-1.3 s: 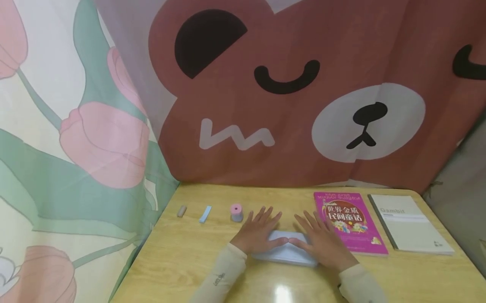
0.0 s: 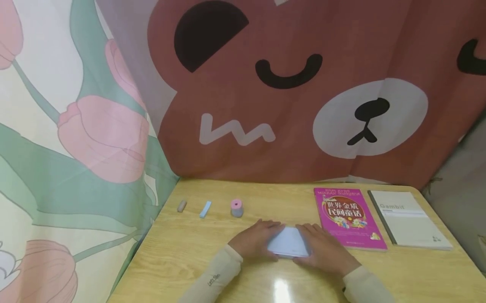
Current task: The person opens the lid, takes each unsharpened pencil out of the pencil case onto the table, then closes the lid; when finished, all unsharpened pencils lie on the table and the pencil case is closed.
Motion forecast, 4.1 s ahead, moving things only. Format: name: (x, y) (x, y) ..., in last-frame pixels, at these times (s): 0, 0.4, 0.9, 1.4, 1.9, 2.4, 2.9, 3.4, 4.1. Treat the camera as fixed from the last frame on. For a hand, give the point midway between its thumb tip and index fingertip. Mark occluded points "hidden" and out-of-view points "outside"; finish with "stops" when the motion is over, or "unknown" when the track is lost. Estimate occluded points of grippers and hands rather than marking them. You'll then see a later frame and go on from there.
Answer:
light blue pencil case: (286, 243) (285, 243) (285, 242) (285, 242) (285, 241) (285, 240) (285, 235) (285, 232) (285, 230)
left hand: (283, 242) (283, 243) (282, 246) (284, 241) (284, 239) (282, 224) (267, 218) (268, 228) (266, 228)
right hand: (297, 242) (297, 243) (297, 244) (297, 245) (293, 239) (295, 225) (298, 213) (301, 206) (293, 224)

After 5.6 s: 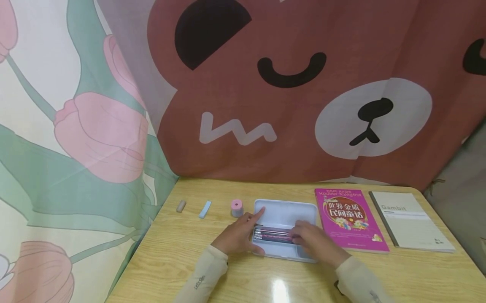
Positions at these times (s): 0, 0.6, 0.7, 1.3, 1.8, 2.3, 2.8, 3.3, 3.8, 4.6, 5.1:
red striped pencil: (289, 237) (335, 250) (346, 257) (362, 266) stops
black striped pencil: hidden hidden hidden hidden hidden hidden hidden hidden (289, 233) (343, 245) (361, 257)
right hand: (293, 240) (340, 253) (352, 259) (369, 268) (352, 254) (300, 236) (280, 237) (280, 239) (281, 238) (338, 247) (354, 258)

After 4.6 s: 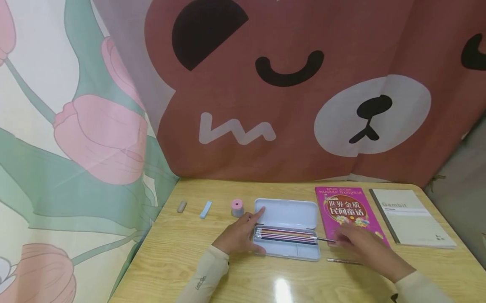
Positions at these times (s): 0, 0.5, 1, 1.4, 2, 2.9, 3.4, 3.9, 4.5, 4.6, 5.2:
black striped pencil: (344, 243) (362, 255) stops
dark blue striped pencil: hidden hidden hidden hidden hidden hidden (287, 235) (292, 234) (355, 250) (362, 259) (366, 273)
right hand: (339, 245) (355, 256) (353, 257) (336, 247) (291, 237) (278, 243) (278, 242) (286, 237) (347, 254) (353, 263) (356, 275)

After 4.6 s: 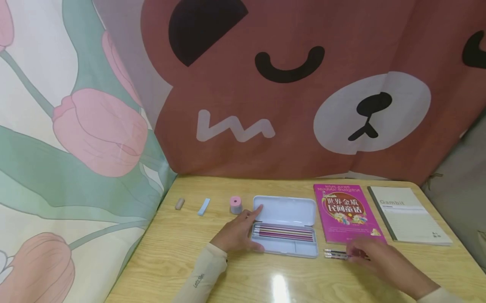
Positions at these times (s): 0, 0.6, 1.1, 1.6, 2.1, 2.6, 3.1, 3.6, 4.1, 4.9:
dark blue striped pencil: (360, 256) (363, 270) stops
red striped pencil: hidden hidden hidden hidden hidden hidden hidden hidden (285, 228) (299, 231)
right hand: (350, 260) (354, 272) (352, 271) (346, 264) (313, 240) (291, 236) (288, 236) (289, 237) (288, 237) (301, 232)

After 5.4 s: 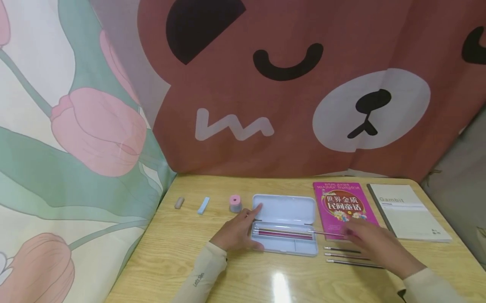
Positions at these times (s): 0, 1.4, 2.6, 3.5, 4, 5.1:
red striped pencil: (344, 236) (363, 271) stops
yellow striped pencil: hidden hidden hidden (285, 234) (292, 228) (360, 269)
right hand: (346, 240) (353, 262) (282, 235) (282, 237) (286, 233) (360, 274)

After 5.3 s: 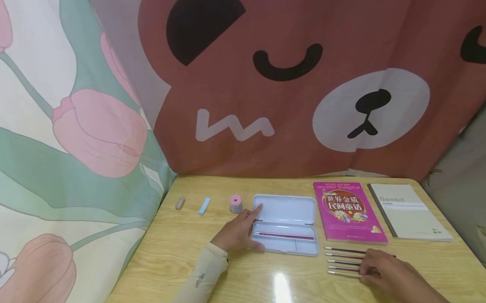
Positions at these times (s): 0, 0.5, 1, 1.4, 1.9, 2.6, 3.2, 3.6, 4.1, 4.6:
magenta striped pencil: (285, 237) (285, 237) (285, 237) (285, 237) (285, 237) (285, 235) (285, 235) (286, 235) (298, 228) (335, 238)
right hand: (364, 281) (368, 283) (353, 269) (319, 245) (285, 235) (275, 238) (276, 239) (276, 237) (288, 232) (326, 244)

